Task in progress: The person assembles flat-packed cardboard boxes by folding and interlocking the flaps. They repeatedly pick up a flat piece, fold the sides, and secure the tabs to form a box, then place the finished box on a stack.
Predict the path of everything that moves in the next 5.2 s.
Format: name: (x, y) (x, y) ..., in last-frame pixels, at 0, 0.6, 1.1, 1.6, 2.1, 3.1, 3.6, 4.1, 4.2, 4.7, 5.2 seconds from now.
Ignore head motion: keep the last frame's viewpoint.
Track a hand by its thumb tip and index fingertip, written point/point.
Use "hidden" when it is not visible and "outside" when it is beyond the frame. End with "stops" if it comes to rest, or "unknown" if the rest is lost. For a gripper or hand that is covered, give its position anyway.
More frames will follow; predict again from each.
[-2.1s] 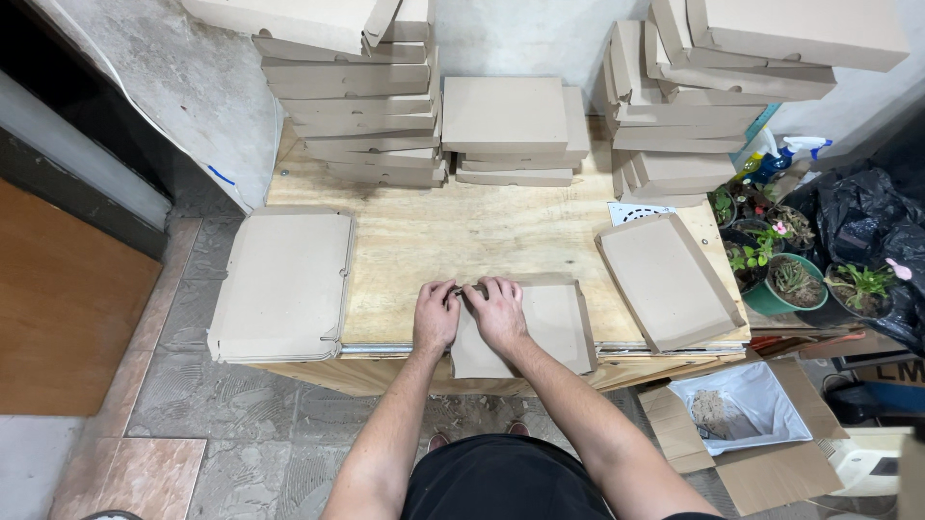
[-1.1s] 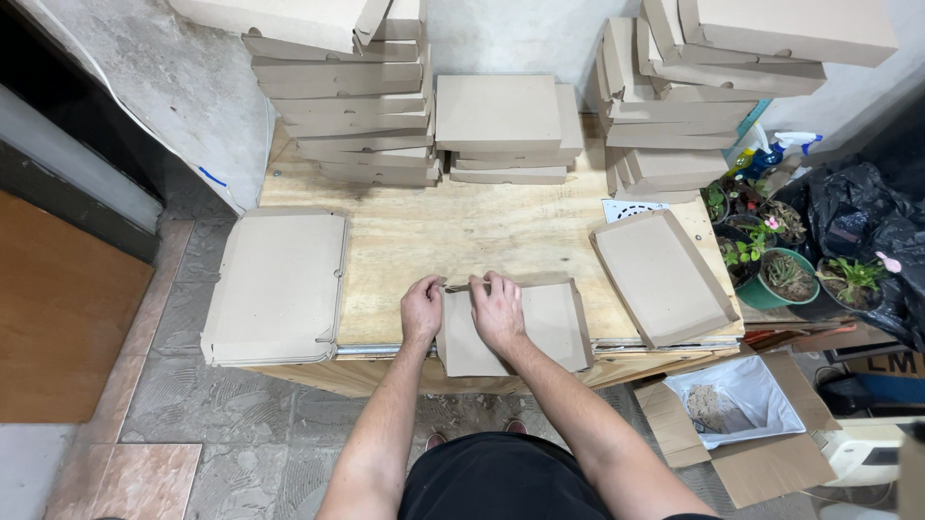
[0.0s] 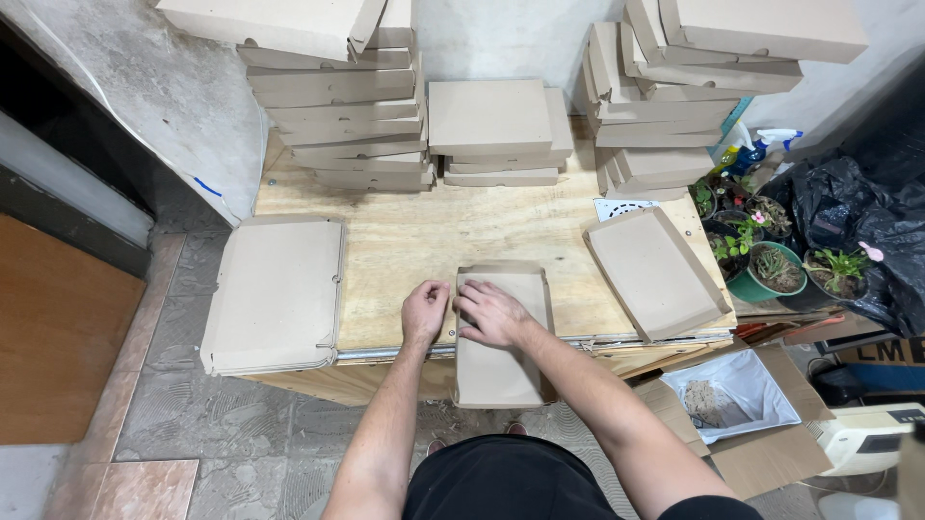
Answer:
brown cardboard box tray: (504, 334) (502, 339) (505, 339) (501, 338) (510, 331) (513, 327) (510, 326) (505, 326) (505, 326) (518, 321) (495, 336)
left hand: (448, 284)/(448, 288) (446, 288)/(449, 275) (451, 288)/(451, 275) (440, 295)/(441, 270) (441, 299)/(441, 278) (446, 293)/(451, 276) (451, 277)/(443, 278) (435, 276)/(431, 280) (432, 280)/(431, 278) (439, 293)/(435, 302) (447, 287)/(438, 285)
right hand: (458, 332)/(459, 302) (451, 311)/(460, 271) (455, 311)/(460, 275) (455, 310)/(461, 275) (479, 293)/(496, 267) (460, 314)/(459, 285) (462, 311)/(459, 281) (466, 311)/(465, 278) (468, 310)/(471, 275) (491, 293)/(505, 266) (452, 335)/(447, 302)

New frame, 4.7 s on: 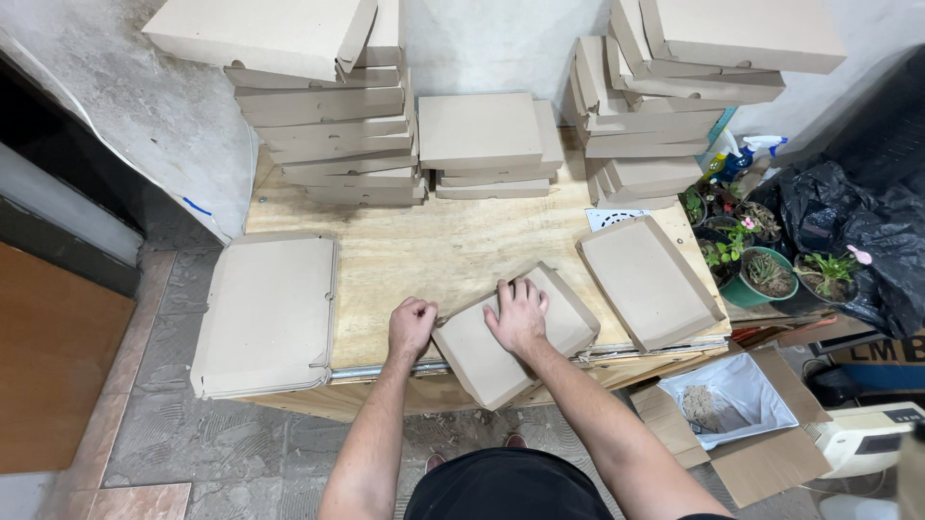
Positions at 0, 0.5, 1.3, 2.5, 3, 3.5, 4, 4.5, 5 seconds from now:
brown cardboard box tray: (516, 334) (493, 350) (481, 368) (500, 346) (490, 336) (476, 291) (479, 261) (473, 295) (470, 287)
left hand: (436, 307)/(432, 316) (443, 301)/(435, 299) (444, 290)/(447, 288) (434, 296)/(431, 291) (422, 297)/(422, 299) (401, 259)/(407, 258) (422, 271)/(409, 256) (433, 323)/(417, 290) (436, 335)/(441, 268)
right hand: (487, 306)/(501, 279) (449, 350)/(443, 316) (454, 323)/(454, 294) (479, 310)/(487, 298) (480, 303)/(473, 283) (546, 271)/(545, 273) (546, 264)/(552, 252) (521, 314)/(534, 285) (509, 317)/(502, 261)

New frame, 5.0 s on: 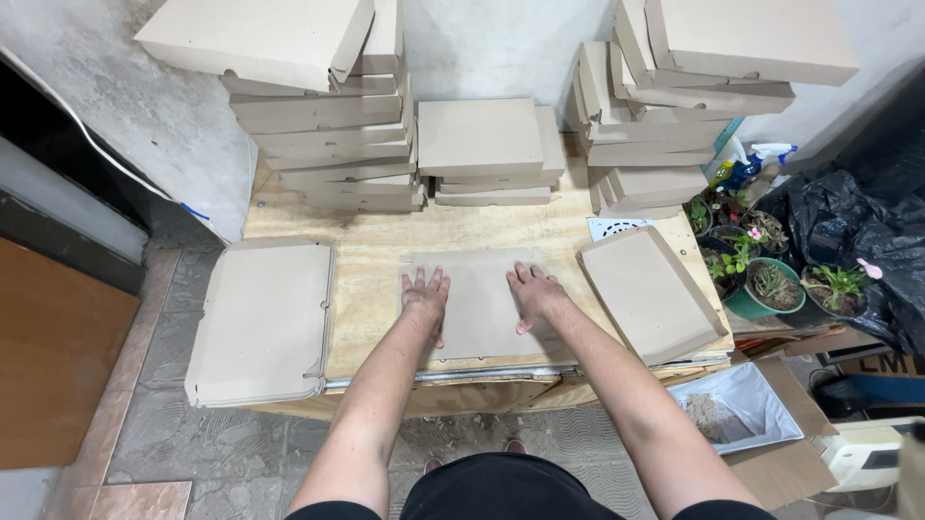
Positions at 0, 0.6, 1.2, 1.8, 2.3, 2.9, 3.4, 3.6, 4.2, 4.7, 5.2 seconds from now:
brown cardboard box tray: (477, 300) (475, 311) (477, 301) (487, 301) (499, 290) (421, 276) (294, 302) (276, 312) (281, 315) (277, 316) (266, 313)
left hand: (442, 349)/(447, 280) (466, 350)/(472, 274) (443, 350)/(451, 290) (446, 344)/(471, 309) (449, 277)/(452, 258) (377, 298)/(364, 288) (236, 311)/(218, 314) (204, 316)/(198, 329) (237, 316)/(213, 312) (259, 319)/(215, 299) (362, 305)/(371, 290)
right hand: (516, 331)/(509, 274) (493, 346)/(478, 273) (519, 343)/(539, 276) (547, 298)/(552, 280) (560, 270)/(564, 263) (459, 293)/(465, 285) (342, 302)/(350, 303) (323, 302)/(333, 306) (310, 313)/(336, 300) (307, 326)/(340, 299) (401, 302)/(402, 298)

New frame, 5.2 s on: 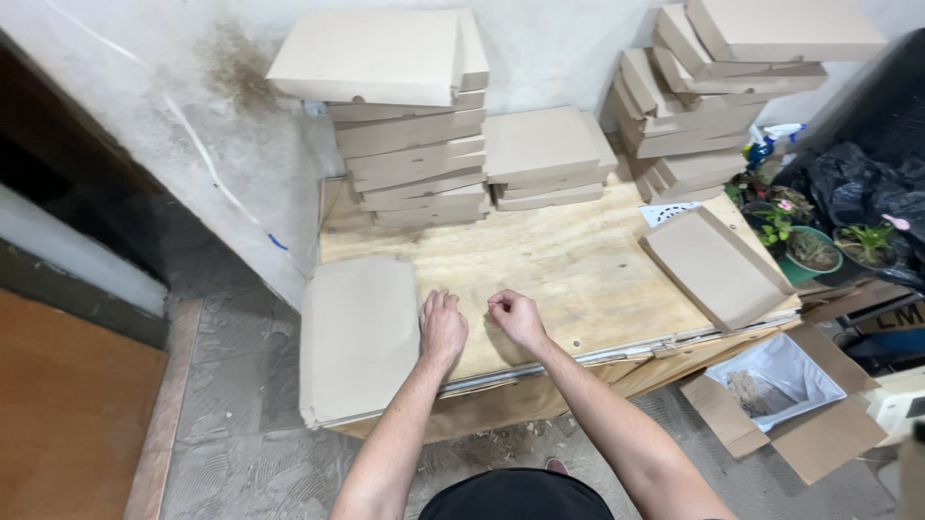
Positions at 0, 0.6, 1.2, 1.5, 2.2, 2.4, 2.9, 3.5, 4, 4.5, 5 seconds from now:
brown cardboard box tray: (715, 269) (715, 269) (657, 270) (610, 281) (584, 333) (593, 349) (598, 363) (598, 364) (599, 334) (626, 337) (618, 346)
left hand: (454, 314)/(458, 300) (554, 315)/(538, 302) (548, 308)/(536, 304) (550, 297)/(534, 298) (542, 298)/(543, 315) (549, 302)/(544, 310) (554, 309)/(550, 298) (552, 310)/(556, 300) (536, 309)/(520, 288) (559, 297)/(555, 319) (556, 309)/(554, 300)
right hand: (489, 307)/(487, 304) (637, 261)/(635, 256) (619, 288)/(613, 280) (604, 323)/(593, 320) (608, 271)/(601, 269) (587, 283)/(581, 284) (563, 303)/(549, 291) (564, 305)/(551, 290) (598, 279)/(589, 268) (610, 272)/(604, 270) (575, 297)/(566, 291)

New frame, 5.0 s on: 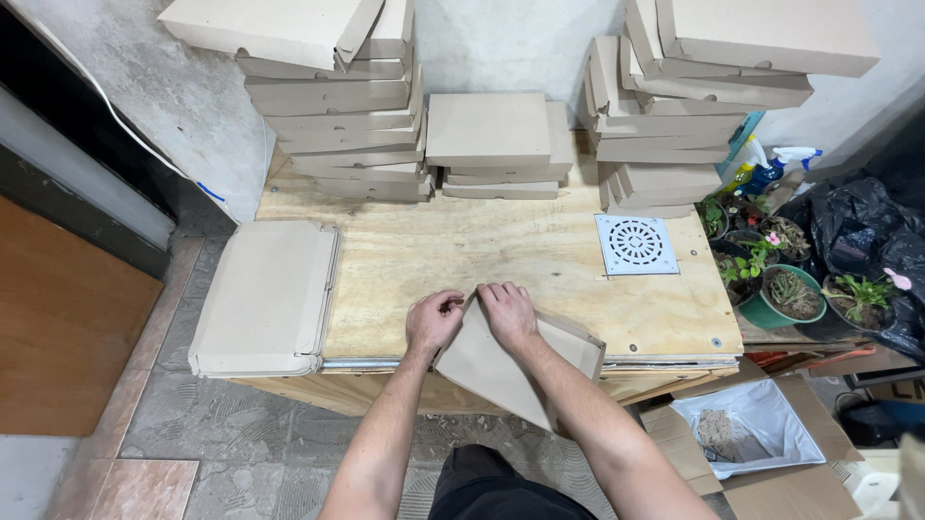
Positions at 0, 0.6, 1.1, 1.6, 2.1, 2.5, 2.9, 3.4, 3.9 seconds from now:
brown cardboard box tray: (519, 357) (518, 359) (519, 360) (520, 360) (519, 361) (520, 361) (521, 355) (539, 333) (523, 352)
right hand: (485, 297)/(479, 289) (483, 301)/(473, 291) (480, 303)/(473, 293) (480, 305)/(473, 295) (481, 305)/(473, 293) (481, 304)/(474, 290) (493, 297)/(486, 282) (551, 291)/(550, 282) (483, 322)/(483, 318)

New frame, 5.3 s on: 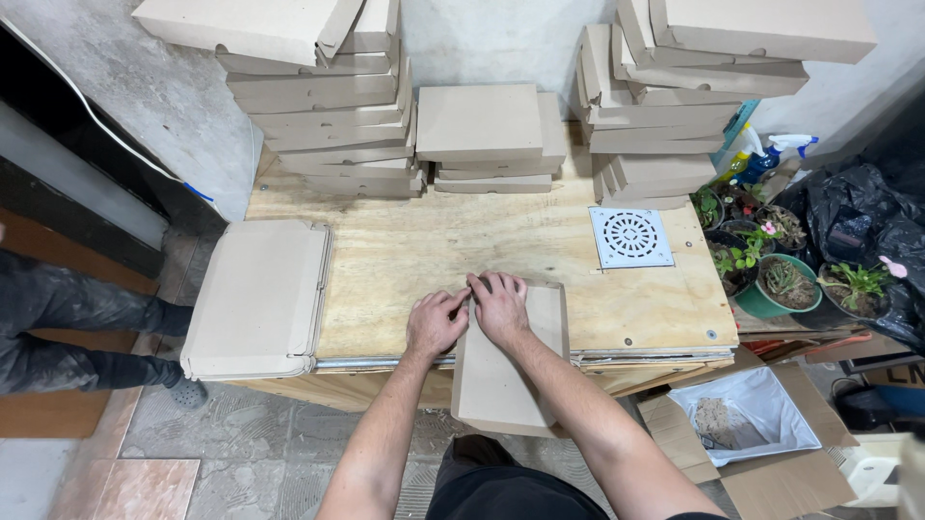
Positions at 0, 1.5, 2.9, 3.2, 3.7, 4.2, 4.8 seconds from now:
left hand: (468, 308)/(469, 292) (468, 309)/(468, 292) (460, 302)/(454, 304) (462, 306)/(458, 303) stops

